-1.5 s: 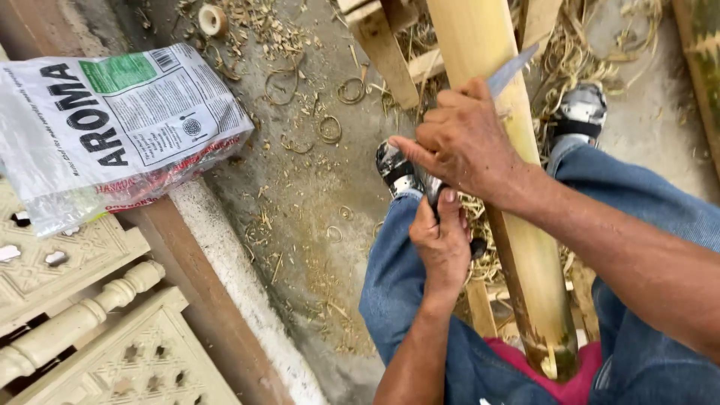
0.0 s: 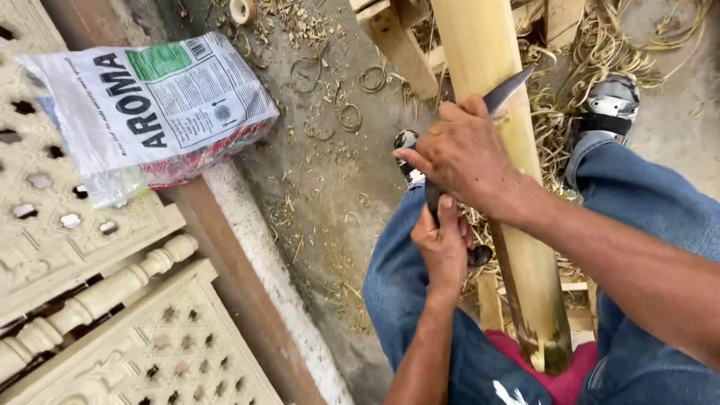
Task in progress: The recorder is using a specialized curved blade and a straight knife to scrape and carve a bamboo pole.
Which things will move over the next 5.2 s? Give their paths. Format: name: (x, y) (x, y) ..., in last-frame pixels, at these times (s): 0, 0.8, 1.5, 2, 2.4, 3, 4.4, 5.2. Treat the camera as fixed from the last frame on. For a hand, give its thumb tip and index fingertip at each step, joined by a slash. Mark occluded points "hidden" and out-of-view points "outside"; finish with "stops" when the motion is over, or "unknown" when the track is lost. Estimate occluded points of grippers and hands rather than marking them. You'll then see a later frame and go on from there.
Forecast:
curved knife with dark hooked handle: (450, 155) (437, 213) (431, 195) (435, 178) (437, 180) (423, 214) (430, 220) (455, 210)
left hand: (444, 206)/(454, 219) (431, 244)/(438, 257) (432, 234)/(439, 242) (432, 220)/(440, 233) (430, 221)/(436, 231) (421, 248)/(429, 262) (428, 251)/(436, 263) (472, 233)/(424, 223)
right hand: (397, 171)/(442, 178) (393, 218)/(427, 213) (385, 199)/(420, 196) (387, 184)/(429, 187) (386, 183)/(431, 186) (378, 224)/(410, 216) (395, 235)/(418, 225) (543, 129)/(535, 165)

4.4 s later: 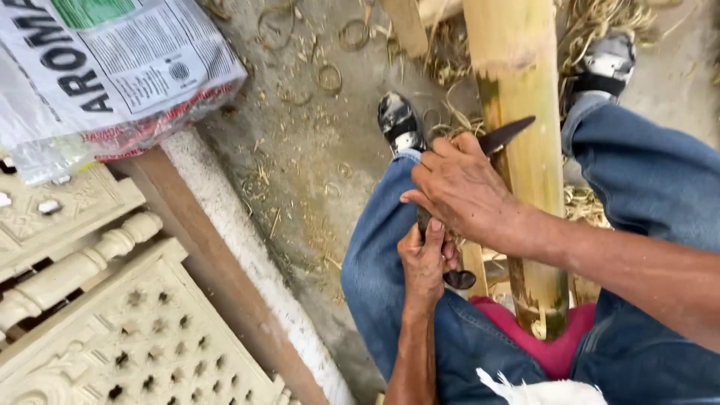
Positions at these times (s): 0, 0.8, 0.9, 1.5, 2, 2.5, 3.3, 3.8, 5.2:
curved knife with dark hooked handle: (443, 183) (479, 171) (479, 171) (476, 118) (479, 115) (483, 102) (477, 117) (477, 126) (477, 93)
left hand: (438, 219)/(445, 232) (506, 199)/(444, 187) (506, 202)/(443, 187) (502, 141)/(441, 132) (517, 131)/(447, 123) (513, 139)/(445, 132) (509, 142)/(446, 137) (518, 150)/(448, 143) (502, 134)/(445, 131)
right hand: (406, 201)/(433, 189) (601, 69)/(578, 117) (585, 82)/(573, 123) (604, 15)/(593, 70) outside/(603, 50) outside/(608, 42) (606, 6)/(581, 59) (607, 5)/(578, 60) outside/(596, 52)

